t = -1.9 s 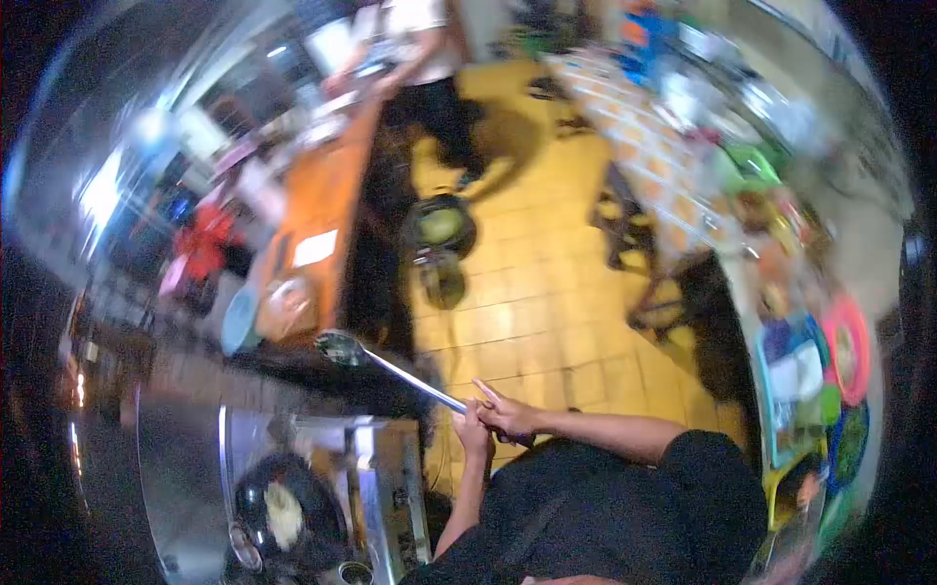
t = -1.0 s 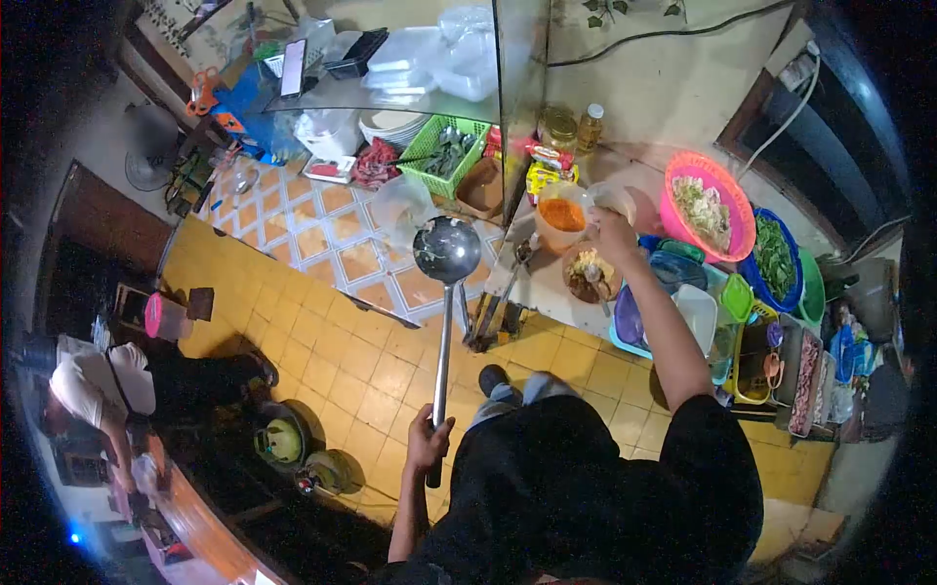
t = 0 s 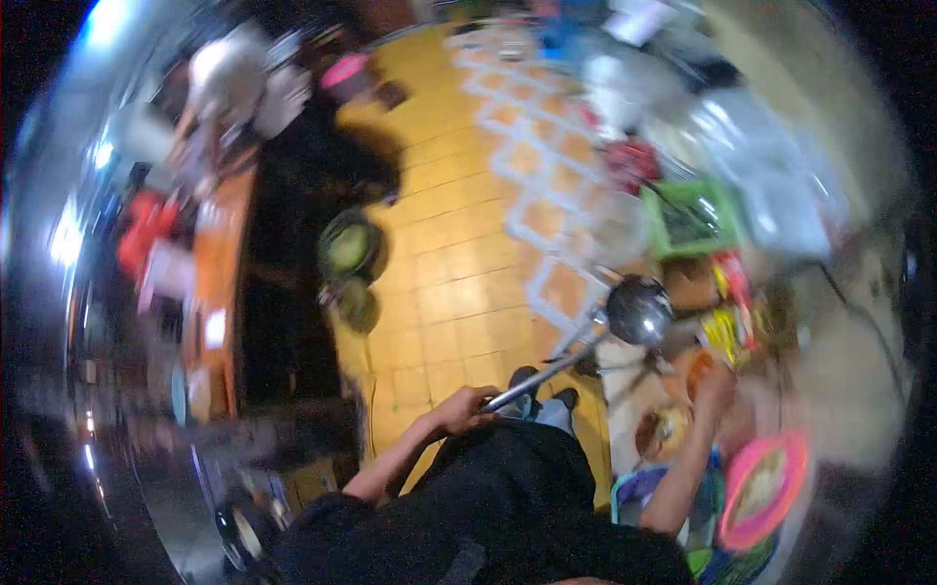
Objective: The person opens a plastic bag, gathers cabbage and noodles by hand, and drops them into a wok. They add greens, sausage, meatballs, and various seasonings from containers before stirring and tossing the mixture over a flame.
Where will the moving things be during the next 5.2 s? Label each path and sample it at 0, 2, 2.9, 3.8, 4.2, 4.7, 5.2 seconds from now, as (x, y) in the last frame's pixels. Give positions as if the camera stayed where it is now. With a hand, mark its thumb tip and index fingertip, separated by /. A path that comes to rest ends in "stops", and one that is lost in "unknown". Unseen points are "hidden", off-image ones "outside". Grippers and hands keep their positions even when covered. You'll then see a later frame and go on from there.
long steel ladle: (589, 345) (249, 335) (512, 404) (613, 382) (615, 381) (629, 395) (627, 414)
left hand: (494, 417)/(498, 400) (247, 396)/(247, 388) (415, 455)/(415, 443) (535, 478)/(527, 464) (543, 474)/(533, 462) (541, 478)/(531, 464) (530, 489)/(526, 475)
right hand: (709, 367)/(713, 368) (388, 345)/(390, 334) (677, 427)/(691, 422) (724, 383)/(722, 383) (727, 403)/(724, 401) (738, 418)/(732, 415) (716, 494)/(718, 490)

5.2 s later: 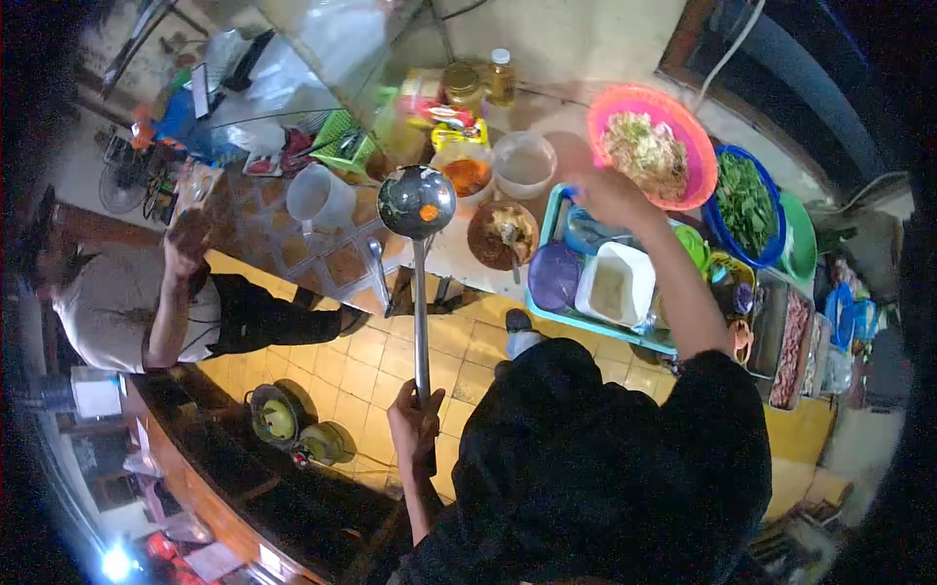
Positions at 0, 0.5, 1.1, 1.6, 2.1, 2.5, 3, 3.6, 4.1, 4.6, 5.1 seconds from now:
long steel ladle: (419, 266) (498, 195) (506, 219) (501, 235) (515, 242) (498, 263) (504, 300) (522, 285) (542, 289) (525, 282) (529, 278)
small seasoning spoon: hidden (623, 229) (610, 230) (603, 243) (605, 261) (605, 276) (606, 295) (623, 309) (619, 303) (615, 298) (628, 305)
left hand: (442, 391)/(430, 387) (466, 322)/(455, 312) (468, 339)/(453, 332) (471, 351)/(453, 337) (478, 363)/(463, 347) (468, 382)/(453, 371) (482, 421)/(467, 414) (487, 410)/(472, 399) (496, 418)/(480, 401) (499, 409)/(480, 394) (496, 403)/(482, 393)
right hand: (575, 198)/(577, 195) (634, 258)/(633, 259) (622, 232)/(623, 236) (618, 245)/(615, 246) (659, 220)/(655, 219) (661, 278)/(663, 277) (616, 291)/(616, 286) (655, 311)/(645, 303) (666, 259)/(669, 259) (632, 296)/(627, 294) (655, 300)/(647, 300)

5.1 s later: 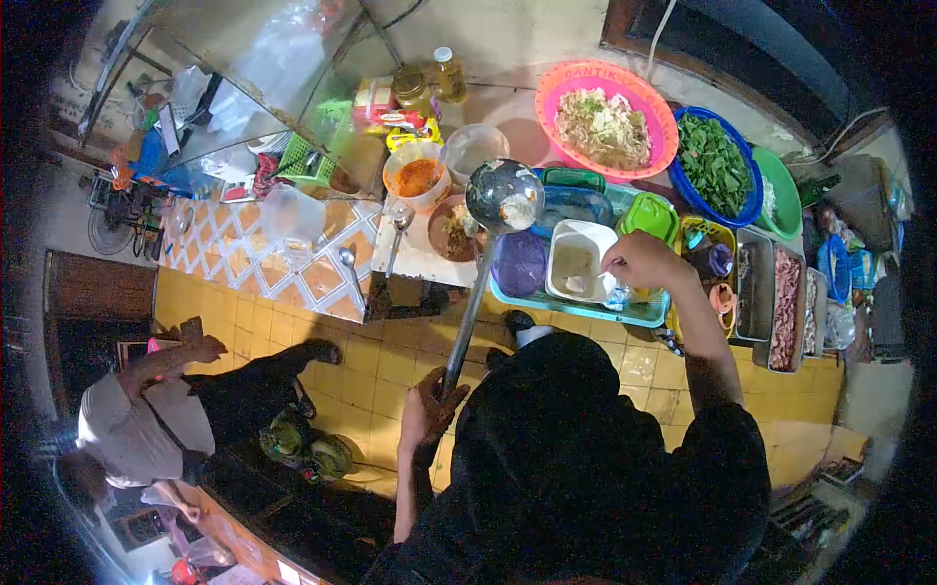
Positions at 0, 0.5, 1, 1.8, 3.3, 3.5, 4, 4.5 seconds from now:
long steel ladle: (485, 263) (487, 267) (511, 259) (598, 290) (678, 223) (669, 215) (671, 226) (677, 254)
sauce bottle with purple cap: (717, 259) (717, 259) (717, 259) (717, 259) (717, 259) (717, 259) (731, 223) (751, 218)
left hand: (465, 389)/(453, 382) (461, 395)/(447, 382) (469, 397)/(456, 382) (523, 411)/(505, 393) (614, 329)/(599, 316) (618, 321)/(602, 308) (629, 348)/(624, 331) (631, 370)/(619, 358)
right hand: (617, 270)/(610, 271) (620, 266)/(613, 267) (613, 266)/(615, 259) (712, 294)/(742, 281) (723, 313)/(737, 304) (744, 300)/(749, 289) (726, 243)/(731, 206) (732, 208)/(732, 185)

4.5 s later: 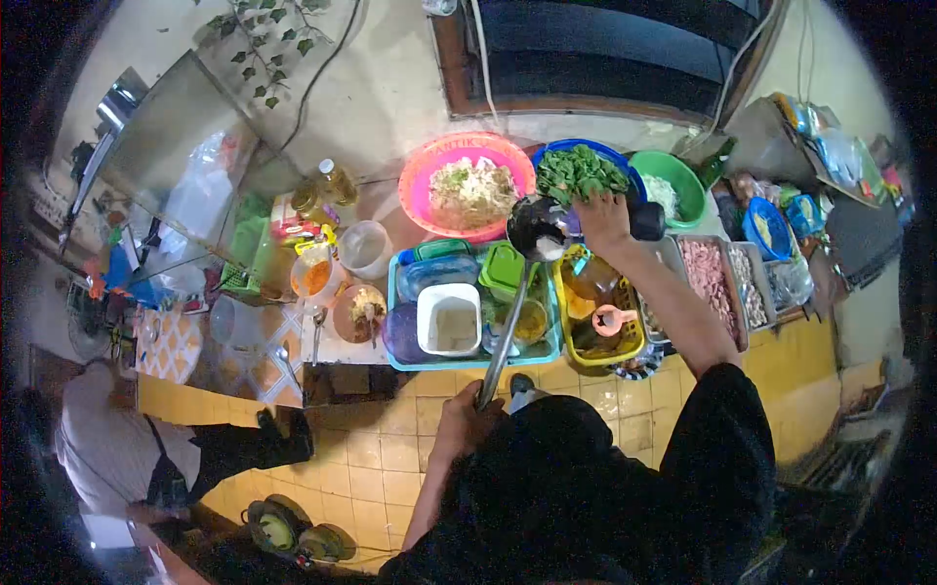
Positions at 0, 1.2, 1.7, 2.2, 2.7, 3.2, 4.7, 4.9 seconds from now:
long steel ladle: (521, 287) (567, 247) (590, 260) (622, 260) (622, 264) (620, 266) (629, 271) (603, 267)
sauce bottle with purple cap: (615, 222) (595, 281) stops
handful of cooked meat pieces: hidden (655, 262) (678, 248) (681, 222) (670, 208) (666, 207) (680, 205) (660, 184)
left hand: (501, 404)/(489, 395) (581, 333)/(572, 326) (589, 346)/(579, 338) (609, 344)/(594, 337) (606, 350)/(590, 341) (605, 351)/(589, 342) (626, 349)/(614, 344) (608, 370)/(592, 362)
right hand: (587, 222)/(582, 200) (659, 275)/(653, 262) (672, 249)/(673, 246) (671, 225)/(682, 216) (666, 211)/(672, 199) (663, 210)/(663, 197) (675, 210)/(673, 196) (654, 188)/(649, 176)

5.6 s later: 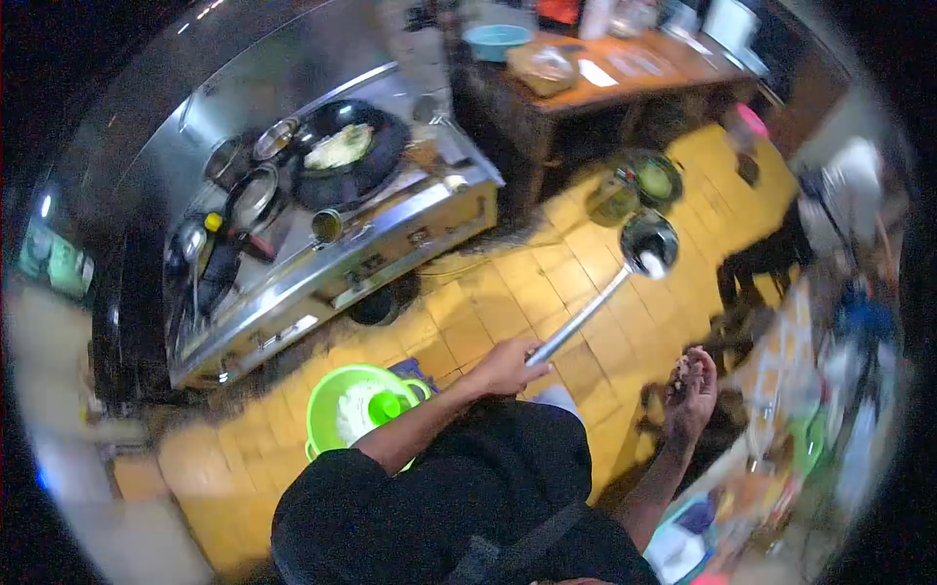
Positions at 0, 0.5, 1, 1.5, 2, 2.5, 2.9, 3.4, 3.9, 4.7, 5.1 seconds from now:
long steel ladle: (606, 292) (369, 155) (359, 158) (359, 158) (359, 158) (359, 158) (359, 158) (359, 158) (359, 158) hidden hidden
handful of cooked meat pieces: (684, 377) (527, 172) (373, 103) (322, 130) (315, 134) (315, 138) (317, 130) (313, 135) hidden hidden hidden
left hand: (550, 367)/(546, 354) (386, 175)/(390, 183) (365, 132)/(362, 136) (323, 142)/(322, 144) (314, 138)/(312, 134) (313, 140)/(312, 136) (303, 147)/(301, 145) (302, 140)/(301, 136) (311, 139)/(308, 140) (694, 352)/(714, 341) (642, 421)/(643, 422)
right hand: (696, 365)/(697, 354) (520, 156)/(519, 155) (379, 97)/(374, 100) (325, 127)/(323, 125) (318, 132)/(316, 128) (319, 134)/(316, 135) (322, 126)/(319, 128) (322, 134)/(322, 135) (381, 119)/(380, 116) (557, 535)/(559, 537) outside

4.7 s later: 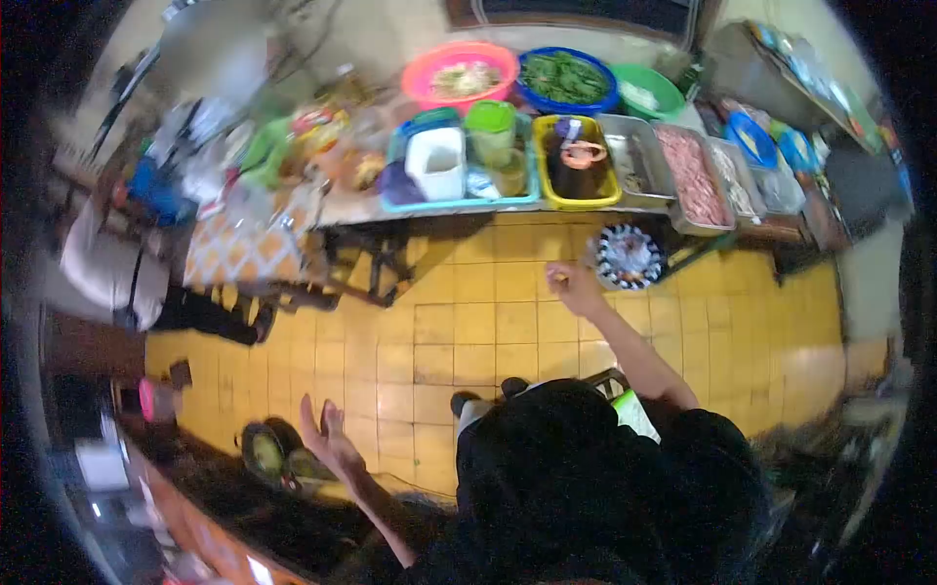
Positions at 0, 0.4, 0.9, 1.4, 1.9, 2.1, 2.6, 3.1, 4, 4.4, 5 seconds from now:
metal serving spoon: hidden hidden (728, 182) (740, 186) (731, 189) (728, 183) (730, 189) (723, 188) (749, 178) (740, 223) (661, 495)
scoop of sliced meatballs: hidden hidden hidden hidden hidden hidden hidden (719, 185) (741, 173) (735, 208) (674, 479)
left hand: (332, 418)/(306, 405) (408, 322)/(407, 315) (450, 287)/(449, 287) (533, 279)/(530, 283) (539, 281)/(532, 282) (541, 292)/(535, 294) (545, 275)/(537, 276) (548, 275)/(539, 276) (702, 158)/(706, 176) (723, 182)/(740, 194) (692, 458)/(682, 482)
right hand: (550, 281)/(547, 274) (668, 216)/(672, 210) (729, 195)/(732, 196) (746, 188)/(746, 190) (737, 189)/(738, 196) (733, 185)/(735, 190) (734, 193)/(731, 190) (726, 191)/(726, 189) (757, 186)/(752, 181) (748, 245)/(745, 236) (645, 511)/(649, 508)

